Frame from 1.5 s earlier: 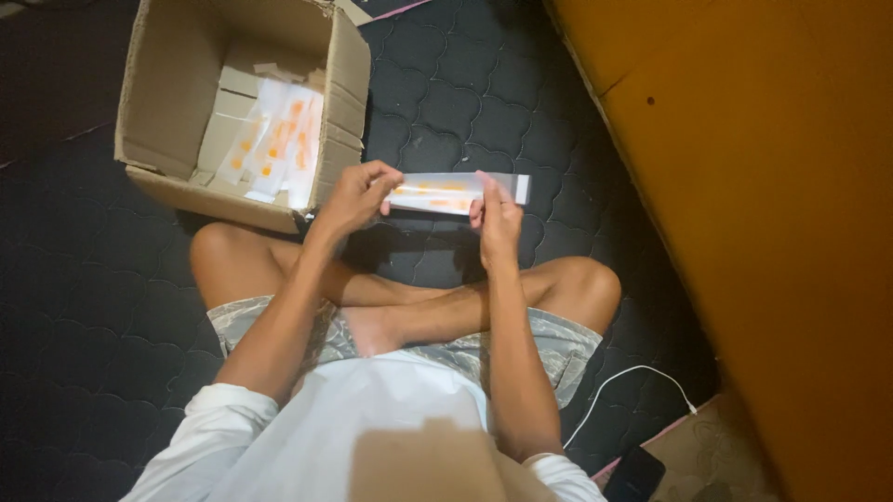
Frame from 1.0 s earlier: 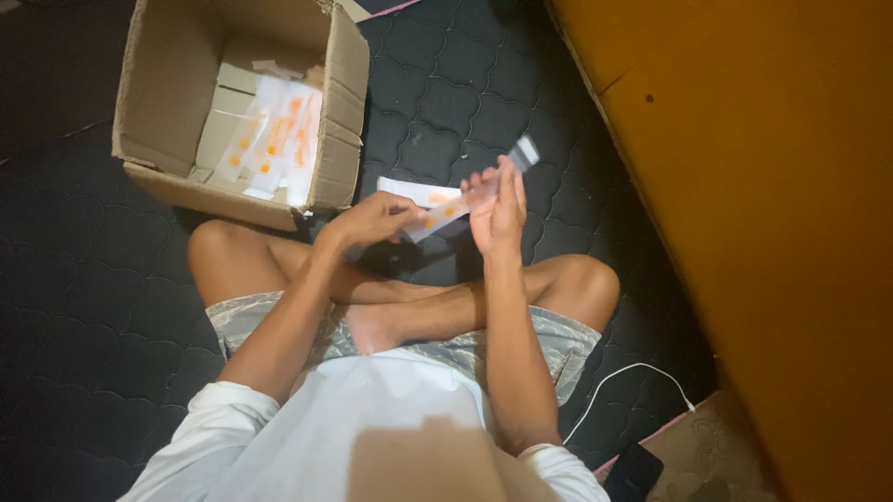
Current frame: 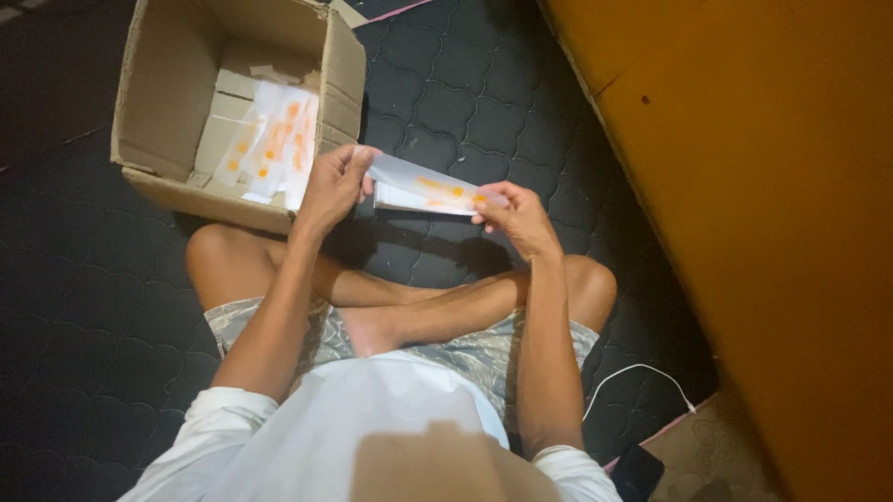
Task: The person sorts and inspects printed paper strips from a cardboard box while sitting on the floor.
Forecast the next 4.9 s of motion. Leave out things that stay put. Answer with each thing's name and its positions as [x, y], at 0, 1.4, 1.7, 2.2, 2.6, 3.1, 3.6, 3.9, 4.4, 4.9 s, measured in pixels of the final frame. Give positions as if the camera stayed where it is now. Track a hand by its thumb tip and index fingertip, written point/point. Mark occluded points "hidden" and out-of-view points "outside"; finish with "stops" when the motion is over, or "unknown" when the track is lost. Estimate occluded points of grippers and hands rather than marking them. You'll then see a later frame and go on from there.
translucent strip with orange print: [430, 184] [455, 183] [473, 198] [442, 180] [441, 175] [427, 168] [439, 189] [438, 186] [422, 191] [438, 206]
left hand: [367, 150]/[381, 153] [395, 173]/[400, 173] [415, 181]/[421, 179] [383, 171]/[388, 170] [391, 163]/[392, 155] [414, 146]/[422, 138] [430, 155]/[432, 153] [426, 152]/[418, 163] [360, 180]/[363, 179] [437, 204]/[447, 206]
right hand: [475, 205]/[476, 192] [514, 184]/[506, 179] [430, 184]/[427, 170] [495, 179]/[490, 171] [514, 175]/[500, 164] [438, 186]/[434, 177] [437, 186]/[427, 188] [442, 188]/[433, 184] [494, 193]/[497, 188] [472, 182]/[470, 171]

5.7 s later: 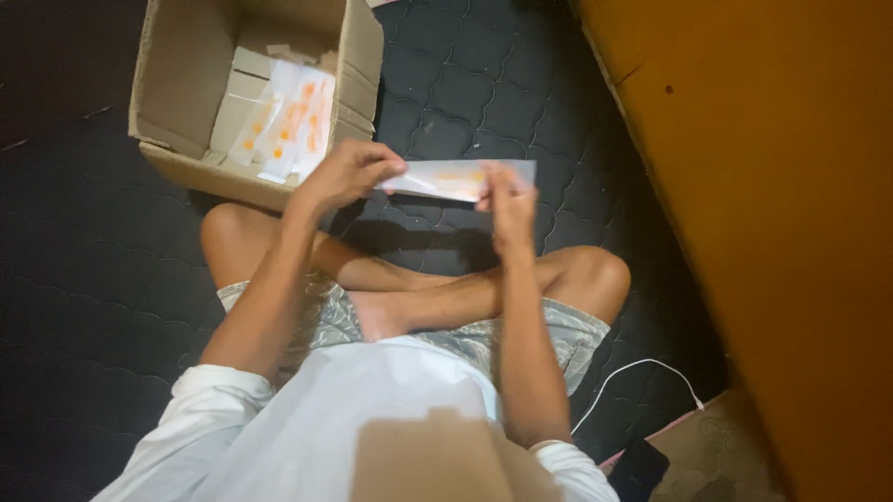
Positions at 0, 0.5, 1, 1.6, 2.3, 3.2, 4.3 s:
stack of orange-printed strips: [446, 194] [446, 194] [466, 174] [448, 178] [453, 149] [474, 172] [442, 191]
left hand: [401, 165]/[406, 168] [420, 154]/[412, 162] [419, 169]/[409, 148] [418, 176]/[423, 175] [406, 174]/[406, 175] [433, 209]/[435, 200] [412, 209]/[416, 179]
right hand: [491, 166]/[483, 164] [527, 170]/[521, 165] [498, 186]/[521, 166] [481, 211]/[482, 183] [551, 158]/[548, 134] [487, 142]/[548, 133] [471, 224]/[465, 178]

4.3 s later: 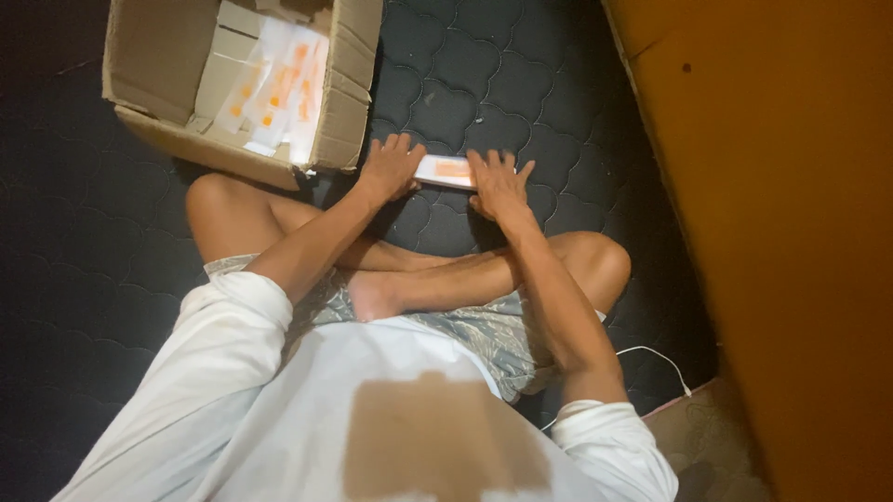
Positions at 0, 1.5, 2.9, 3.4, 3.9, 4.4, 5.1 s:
translucent strip with orange print: hidden hidden hidden hidden hidden [342, 100] [357, 16]
open cardboard box: [243, 63] [243, 63] [243, 63] [249, 44] [268, 55] [268, 53] [251, 51]
left hand: [414, 187]/[418, 155] [410, 187]/[416, 152] [421, 159]/[426, 125] [341, 140]/[313, 126] [346, 146]/[324, 134] [343, 146]/[320, 136] [343, 83]/[354, 77]
right hand: [474, 205]/[470, 157] [478, 197]/[479, 155] [455, 190]/[457, 130] [332, 135]/[361, 86] [346, 132]/[376, 92] [349, 134]/[377, 90] [383, 126]/[406, 87]

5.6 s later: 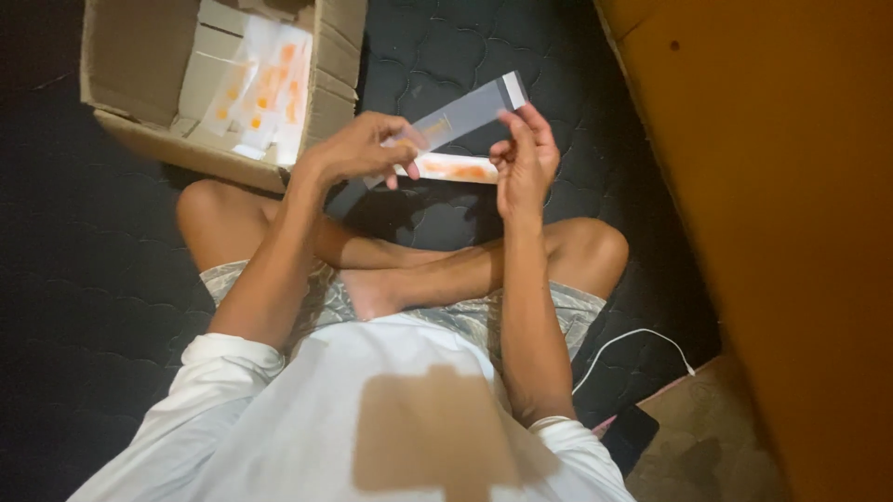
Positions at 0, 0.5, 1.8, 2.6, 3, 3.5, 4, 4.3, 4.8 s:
translucent strip with orange print: [446, 125] [435, 133] [446, 132] [442, 166] [454, 147] [462, 134] [465, 144] [473, 141] [433, 138]
left hand: [411, 158]/[426, 151] [409, 165]/[425, 157] [404, 136]/[404, 116] [460, 153]/[460, 167] [394, 137]/[399, 141] [391, 118]/[396, 126] [401, 126]/[409, 131] [403, 127]/[410, 124] [459, 135]/[447, 175]
right hand: [514, 121]/[523, 105] [505, 126]/[515, 123] [519, 146]/[519, 141] [471, 146]/[475, 141] [530, 143]/[529, 144] [532, 136]/[529, 135] [496, 147]/[490, 146] [531, 144]/[528, 137] [496, 137]/[488, 138]

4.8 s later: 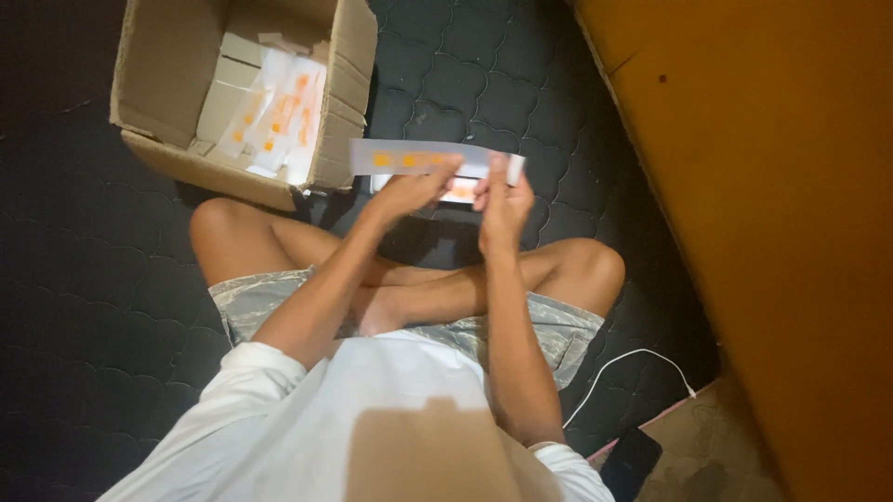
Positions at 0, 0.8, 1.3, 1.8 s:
translucent strip with orange print: [437, 159] [449, 173] [487, 172] [603, 227]
left hand: [461, 156]/[450, 194] [459, 130]/[456, 114] [437, 166]/[439, 169] [560, 211]/[561, 215]
right hand: [496, 159]/[489, 159] [503, 167]/[496, 167] [540, 168]/[537, 162] [628, 225]/[615, 214]

